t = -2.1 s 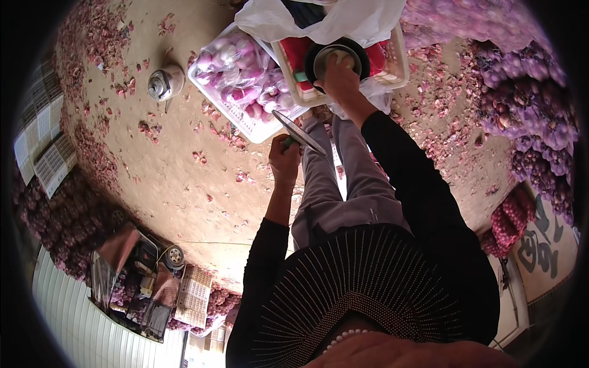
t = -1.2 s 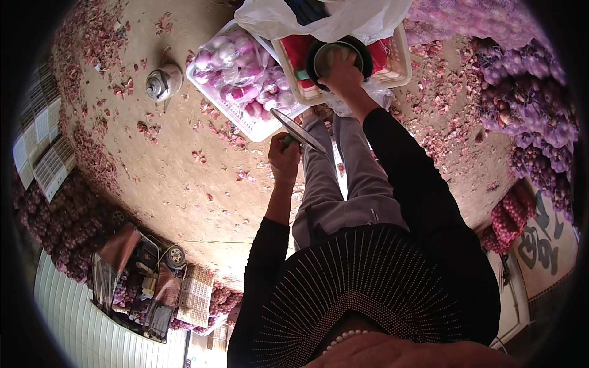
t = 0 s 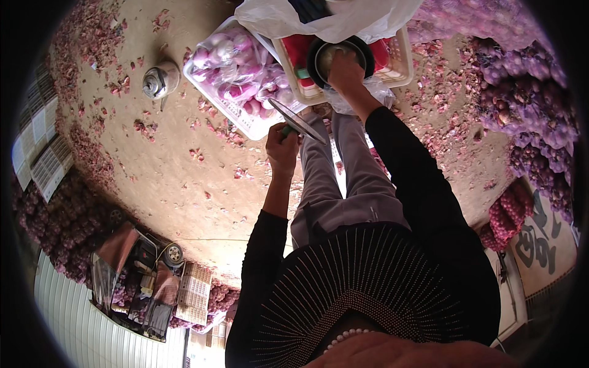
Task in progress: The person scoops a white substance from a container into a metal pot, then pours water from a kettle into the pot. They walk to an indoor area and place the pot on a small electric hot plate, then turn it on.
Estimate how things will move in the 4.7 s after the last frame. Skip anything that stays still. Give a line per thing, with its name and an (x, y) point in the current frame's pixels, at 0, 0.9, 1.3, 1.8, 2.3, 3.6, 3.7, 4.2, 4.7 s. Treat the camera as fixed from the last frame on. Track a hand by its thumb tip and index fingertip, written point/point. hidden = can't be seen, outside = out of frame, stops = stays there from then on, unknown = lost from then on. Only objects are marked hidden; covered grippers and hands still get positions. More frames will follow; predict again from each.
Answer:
glass lid with green knob: (296, 121) (294, 122) (291, 121) (292, 113) (293, 114) (289, 66) (289, 59) hidden hidden
small metal bowl: (339, 62) (339, 62) (339, 62) (338, 62) (335, 63) (358, 73) (357, 74) (355, 78) (347, 73)
white steamed bun: (332, 58) (333, 60) (335, 62) (335, 60) (333, 61) (355, 69) (352, 71) (353, 74) (348, 70)
small clear plastic bag: (375, 95) (378, 94) (377, 144) (393, 106) (372, 99) (375, 118) (373, 121) (371, 123) (364, 119)
left hand: (292, 132)/(290, 126) (290, 133)/(287, 127) (288, 132)/(286, 126) (290, 125)/(285, 118) (291, 126)/(287, 119) (283, 70)/(274, 65) (284, 59)/(274, 55) (299, 40)/(271, 30) (298, 35)/(280, 24)
right hand: (334, 70)/(337, 53) (334, 68)/(336, 50) (355, 108)/(357, 107) (353, 85)/(353, 79) (357, 67)/(365, 62) (377, 86)/(376, 82) (376, 87)/(376, 84) (375, 92)/(376, 89) (369, 87)/(371, 86)

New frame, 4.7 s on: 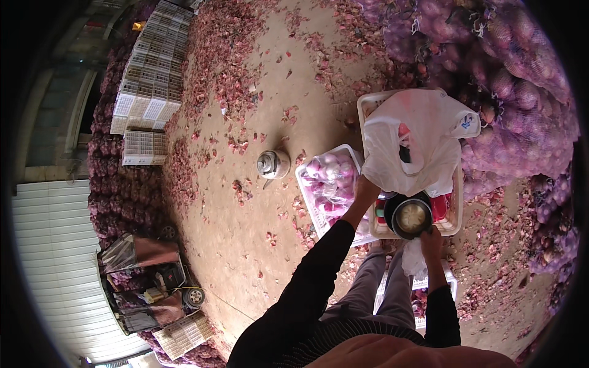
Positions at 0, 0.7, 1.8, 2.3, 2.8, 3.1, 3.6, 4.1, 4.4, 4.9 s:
small metal bowl: (411, 219) (410, 218) (415, 225) (419, 219) (439, 219) (424, 223) (422, 220) (410, 214) stops
white steamed bun: (412, 216) (410, 215) (413, 221) (417, 217) (438, 218) (424, 222) (423, 218) (409, 215) (409, 211) (407, 209)
small clear plastic bag: (413, 259) (413, 257) (415, 264) (416, 262) (429, 264) (424, 266) (424, 262) (417, 256) (417, 254) (423, 242)
left hand: (385, 181)/(375, 167) (379, 177)/(374, 168) (389, 167)/(376, 155) (381, 179)/(379, 176) (403, 219)/(404, 209) (403, 216)/(402, 210) (390, 217)/(393, 211) (376, 214)/(379, 208) stops
right hand: (424, 233)/(426, 233) (423, 232)/(426, 232) (426, 239)/(427, 238) (428, 237)/(430, 235) (446, 238)/(446, 235) (436, 241)/(436, 238) (433, 237)/(434, 232) (421, 228)/(425, 228) (420, 224)/(426, 227) (428, 215)/(433, 211)

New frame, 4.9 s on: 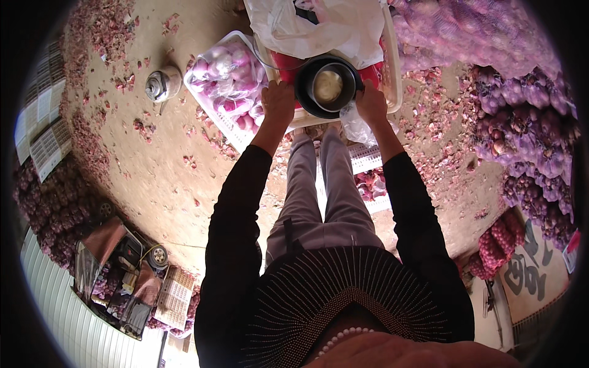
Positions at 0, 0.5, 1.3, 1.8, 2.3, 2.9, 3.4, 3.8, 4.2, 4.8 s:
glass lid with green knob: (279, 52) (279, 52) (279, 52) (283, 57) (274, 182) (304, 89) (309, 80) (312, 85) (312, 85) hidden
dark pot with green handle: (329, 86) (332, 102) (288, 137) (268, 142) (267, 159) (260, 181) (234, 191) (190, 207) (167, 195) (143, 156)
small metal bowl: (331, 87) (337, 101) (290, 132) (268, 137) (266, 156) (260, 177) (233, 189) (186, 205) (165, 193) (142, 156)
white steamed bun: (328, 86) (335, 99) (289, 130) (266, 137) (266, 156) (262, 177) (233, 187) (186, 205) (164, 190) (142, 152)
small clear plastic bag: (357, 123) (370, 144) (315, 116) (289, 95) (258, 262) (318, 139) (307, 138) (240, 180) (228, 143) (149, 92)
left hand: (291, 95)/(289, 92) (298, 127)/(298, 107) (277, 171)/(272, 163) (267, 181)/(262, 173) (271, 199)/(265, 191) (276, 216)/(272, 211) (247, 218)/(246, 215) (203, 232)/(200, 229) (178, 215)/(178, 214) (149, 173)/(147, 172)
right hand: (357, 91)/(363, 86) (371, 99)/(375, 93) (319, 69)/(324, 60) (295, 55)/(299, 41) (307, 162)/(303, 140) (309, 89)/(316, 72) (318, 74)/(321, 68) (254, 129)/(260, 119) (256, 109)/(256, 97) (179, 88)/(180, 87)

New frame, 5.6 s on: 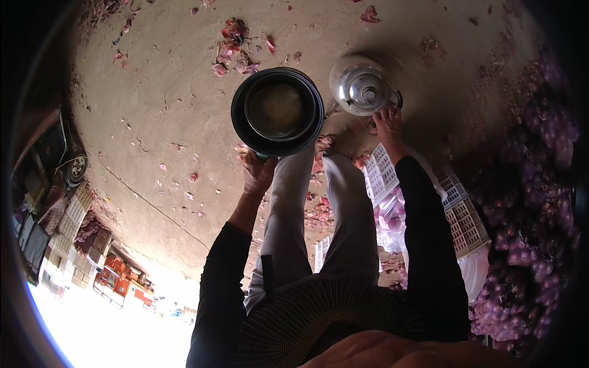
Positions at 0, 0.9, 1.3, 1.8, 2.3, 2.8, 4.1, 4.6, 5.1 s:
dark pot with green handle: (277, 111) (277, 112) (308, 100) (335, 75) (334, 75) (341, 76) stops
small metal bowl: (279, 109) (279, 103) (305, 93) (330, 70) (329, 71) (330, 71) (308, 75) (300, 72) (298, 72)
white steamed bun: (281, 105) (282, 103) (306, 92) (331, 70) (329, 70) (332, 71) (314, 71) (305, 70) (305, 69)
silver metal kettle: (361, 86) (369, 113) (370, 140) (364, 126) (362, 124) (365, 132) (361, 139) stops
left hand: (274, 153)/(271, 149) (272, 149)/(269, 143) (287, 129)/(285, 123) (315, 94)/(310, 89) (315, 93)/(307, 87) (318, 78)/(307, 73) (295, 82)/(290, 78) (289, 82)/(283, 79) (287, 82)/(282, 78)
right hand: (376, 124)/(378, 116) (374, 138)/(379, 131) (373, 161)/(372, 160) (360, 154)/(361, 156) (354, 150)/(356, 152) (356, 160)/(356, 161) (355, 149)/(355, 154) stops

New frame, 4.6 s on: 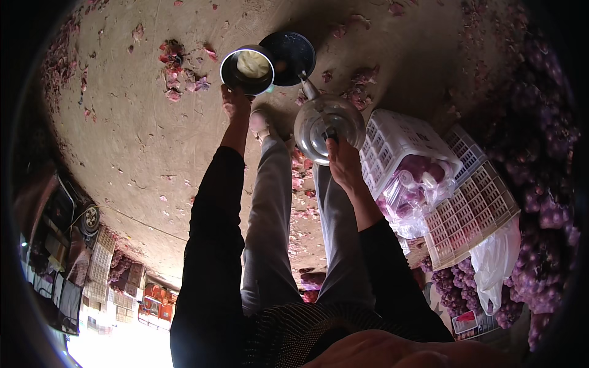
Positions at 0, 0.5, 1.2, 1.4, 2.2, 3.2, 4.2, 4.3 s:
small metal bowl: (247, 70) (244, 71) (246, 73) (248, 72) (255, 74) (288, 59) stops
white steamed bun: (252, 64) (250, 64) (251, 66) (253, 65) (261, 65) (293, 54) stops
silver metal kettle: (329, 130) (328, 128) (329, 124) (331, 123) (338, 116) (366, 69) stops
left hand: (237, 85)/(232, 83) (235, 86)/(230, 83) (236, 87)/(232, 84) (238, 87)/(233, 84) (247, 86)/(241, 81) (271, 64)/(263, 66) (272, 93)/(264, 83) (274, 92)/(265, 83)
right hand: (328, 139)/(334, 143) (328, 138)/(334, 142) (331, 138)/(336, 140) (332, 137)/(336, 138) (344, 132)/(348, 135) (388, 82)/(385, 91) (384, 86)/(382, 90) (384, 86)/(382, 89)

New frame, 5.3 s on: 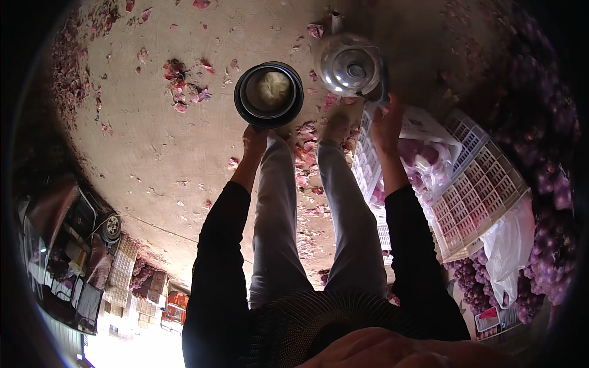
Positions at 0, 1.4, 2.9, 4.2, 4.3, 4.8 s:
glass lid with green knob: hidden (465, 246) (357, 348) (271, 344) (269, 343) (251, 320)
dark pot with green handle: (269, 95) (358, 294) (357, 335) (272, 336) (270, 335) (252, 329)
small metal bowl: (269, 92) (352, 274) (358, 327) (269, 333) (266, 332) (249, 326)
white steamed bun: (273, 87) (356, 273) (359, 327) (268, 333) (266, 332) (249, 326)
left hand: (269, 125)/(266, 121) (322, 297)/(326, 288) (352, 330)/(346, 328) (292, 337)/(288, 333) (290, 336)/(285, 332) (267, 328)/(264, 325)
right hand: (378, 107)/(390, 96) (427, 258)/(427, 252) (359, 355)/(355, 361) (271, 351)/(268, 352) (269, 349)/(266, 350) (220, 308)/(218, 305)

